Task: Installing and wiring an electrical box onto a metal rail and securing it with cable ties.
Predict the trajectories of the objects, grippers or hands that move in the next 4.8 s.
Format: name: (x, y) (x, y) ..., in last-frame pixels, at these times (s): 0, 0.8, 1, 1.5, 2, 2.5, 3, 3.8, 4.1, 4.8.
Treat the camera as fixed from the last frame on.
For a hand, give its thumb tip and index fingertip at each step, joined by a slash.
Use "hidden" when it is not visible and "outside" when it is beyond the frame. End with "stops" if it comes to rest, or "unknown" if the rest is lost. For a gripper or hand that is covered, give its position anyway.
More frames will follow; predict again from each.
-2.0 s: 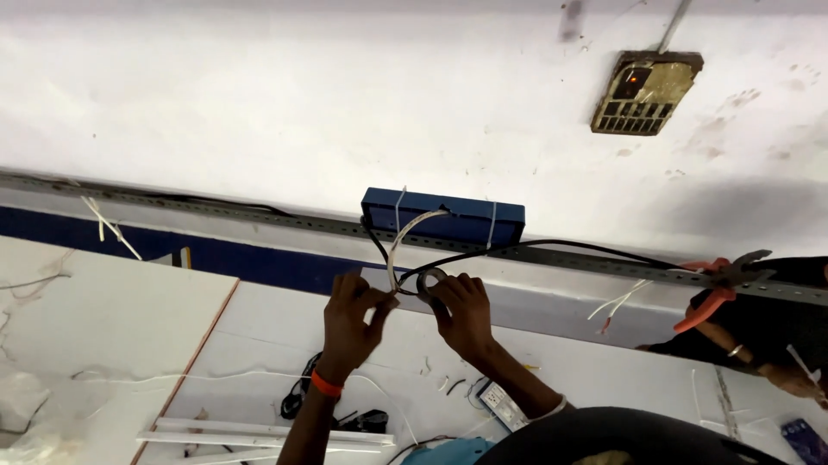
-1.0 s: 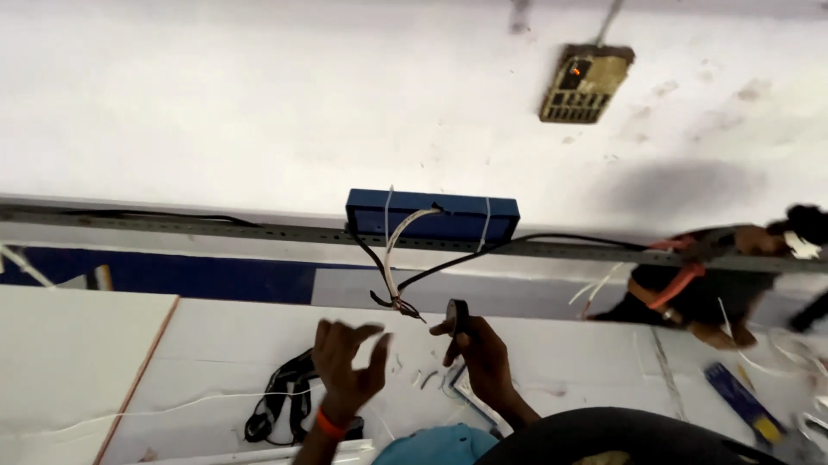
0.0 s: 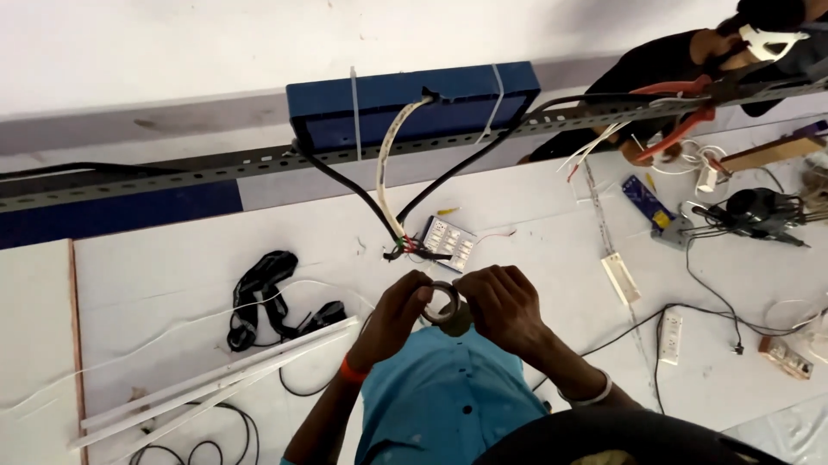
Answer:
black electrical tape roll: (440, 302) (476, 334) (473, 331) (457, 247) (414, 231) (453, 222) (455, 191) (418, 225) (420, 230) (422, 221)
spliced black and white cable bundle: (400, 235) (400, 235) (400, 235) (400, 235) (384, 253) (405, 219) (389, 213) (379, 228) (380, 233) (378, 235)
left hand: (428, 286)/(430, 294) (466, 318)/(469, 324) (464, 320)/(462, 314) (379, 306)/(375, 306) (390, 261)/(397, 243) (430, 226)/(416, 210) (413, 242)/(405, 224) (408, 256)/(402, 235) (412, 256)/(411, 236) (402, 255)/(401, 253)
right hand: (469, 287)/(463, 284) (493, 315)/(490, 310) (484, 303)/(479, 302) (458, 264)/(455, 248) (399, 255)/(399, 251) (424, 240)/(436, 237) (436, 209)/(444, 211) (426, 247)/(422, 240) (426, 251)/(421, 246) (453, 242)/(439, 221)

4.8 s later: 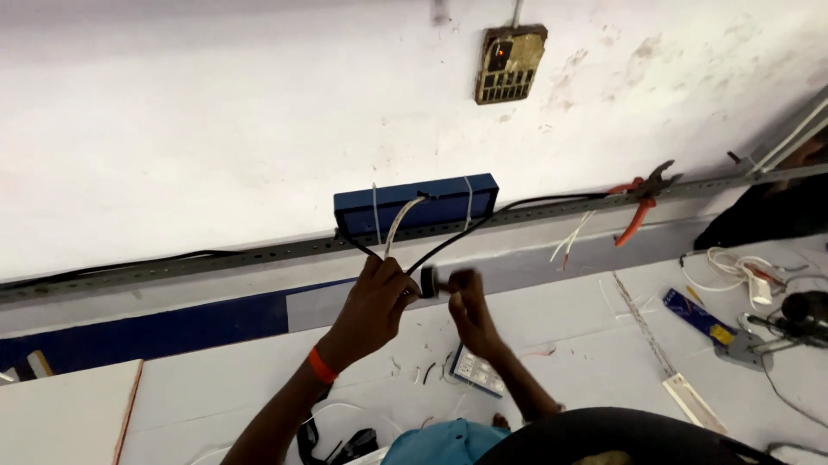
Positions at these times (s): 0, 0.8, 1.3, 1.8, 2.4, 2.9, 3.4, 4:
black electrical tape roll: (430, 282) (430, 328) (433, 279) (439, 339) (434, 308) (433, 328) (436, 292) (439, 324)
left hand: (412, 295)/(412, 293) (415, 293)/(411, 290) (416, 303)/(417, 301) (421, 301)/(412, 298) (425, 306)/(416, 297) (420, 301)/(417, 300) (421, 318)/(417, 313) (425, 306)/(421, 305)
right hand: (454, 294)/(443, 283) (438, 339)/(436, 349) (435, 313)/(436, 274) (455, 353)/(439, 355) (428, 326)/(422, 309) (440, 343)/(429, 349) (461, 309)/(439, 286) (437, 336)/(432, 334)

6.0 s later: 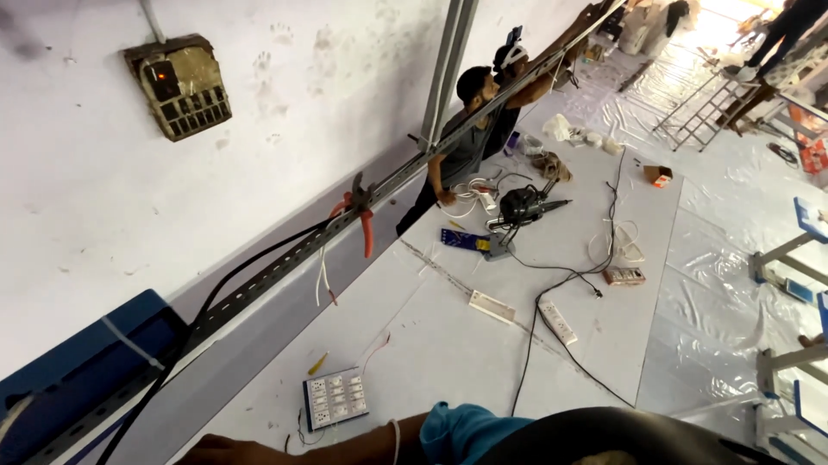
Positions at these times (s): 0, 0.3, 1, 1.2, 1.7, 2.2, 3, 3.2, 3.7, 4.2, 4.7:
black electrical tape roll: hidden hidden hidden outside (215, 425) hidden hidden hidden (216, 337) (260, 424) (332, 398)

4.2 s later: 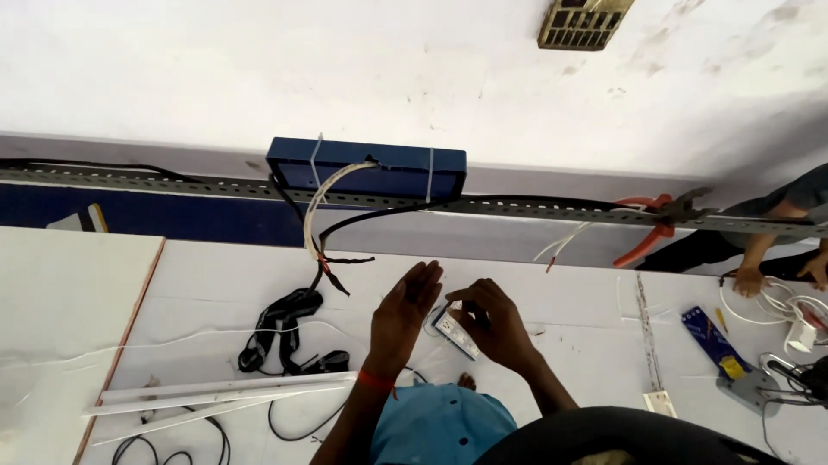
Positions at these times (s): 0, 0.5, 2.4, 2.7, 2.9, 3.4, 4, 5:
black electrical tape roll: (474, 310) (502, 345) hidden hidden hidden hidden hidden hidden
white cable tie: hidden hidden hidden (452, 340) (448, 325) (431, 338) (417, 213) (451, 188)
left hand: (398, 283)/(421, 265) (403, 326)/(413, 321) unknown
right hand: (454, 312)/(451, 301) (500, 333)/(493, 326) (452, 342)/(451, 346) unknown

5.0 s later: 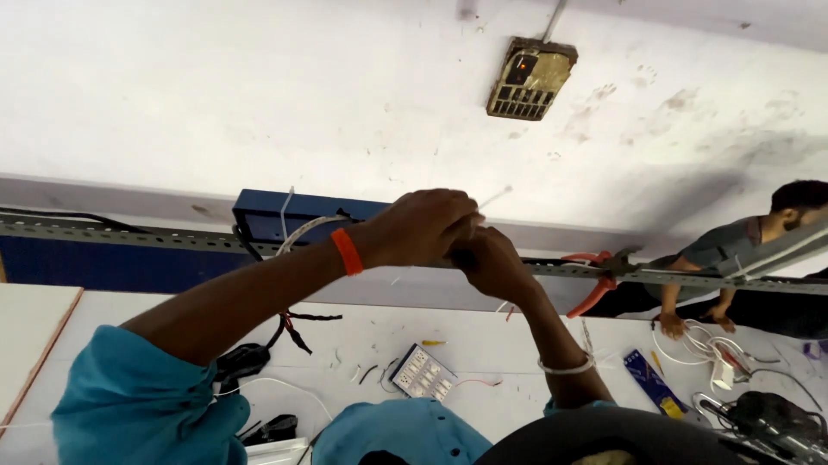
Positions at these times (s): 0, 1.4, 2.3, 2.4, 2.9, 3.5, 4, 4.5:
black electrical tape roll: hidden (475, 244) (444, 234) (442, 234) (449, 236) (448, 236) (447, 236) (485, 225)
white cable tie: (476, 214) (461, 202) (449, 192) (448, 193) (437, 193) (439, 195) (440, 196) (472, 211)
left hand: (472, 226)/(460, 228) (478, 198)/(454, 192) (461, 201)/(438, 199) (459, 204)/(436, 203) (448, 187)/(426, 202) (448, 189)/(428, 200) (450, 192)/(431, 202) (431, 243)/(434, 223)
right hand: (452, 257)/(450, 255) (450, 235)/(453, 240) (423, 237)/(429, 243) (420, 246)/(430, 249) (429, 244)/(435, 249) (428, 241)/(431, 242) (426, 243)/(431, 244) (474, 209)/(478, 211)

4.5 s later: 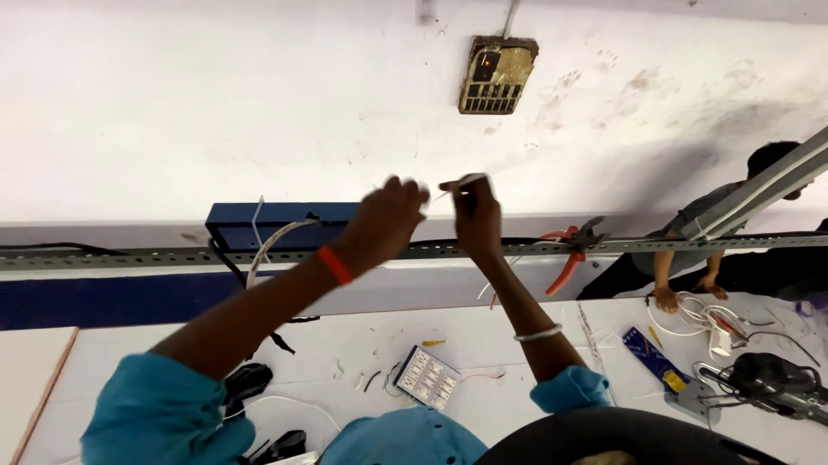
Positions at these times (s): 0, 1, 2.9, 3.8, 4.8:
black electrical tape roll: (467, 201) (476, 244) hidden (462, 255) (458, 257)
spliced black and white cable bundle: (263, 304) (262, 314) (276, 312) (269, 330) (215, 373)
white cable tie: (453, 189) (470, 189) (496, 342) (490, 214) (467, 218)
left hand: (415, 224)/(416, 203) (407, 246)/(403, 248) (402, 274)/(407, 275) (414, 276)/(413, 261) (392, 298)/(384, 293)
right hand: (455, 186)/(459, 188) (458, 235)/(467, 235) (468, 393)/(474, 387) (441, 253)/(444, 245) (437, 257)/(439, 256)

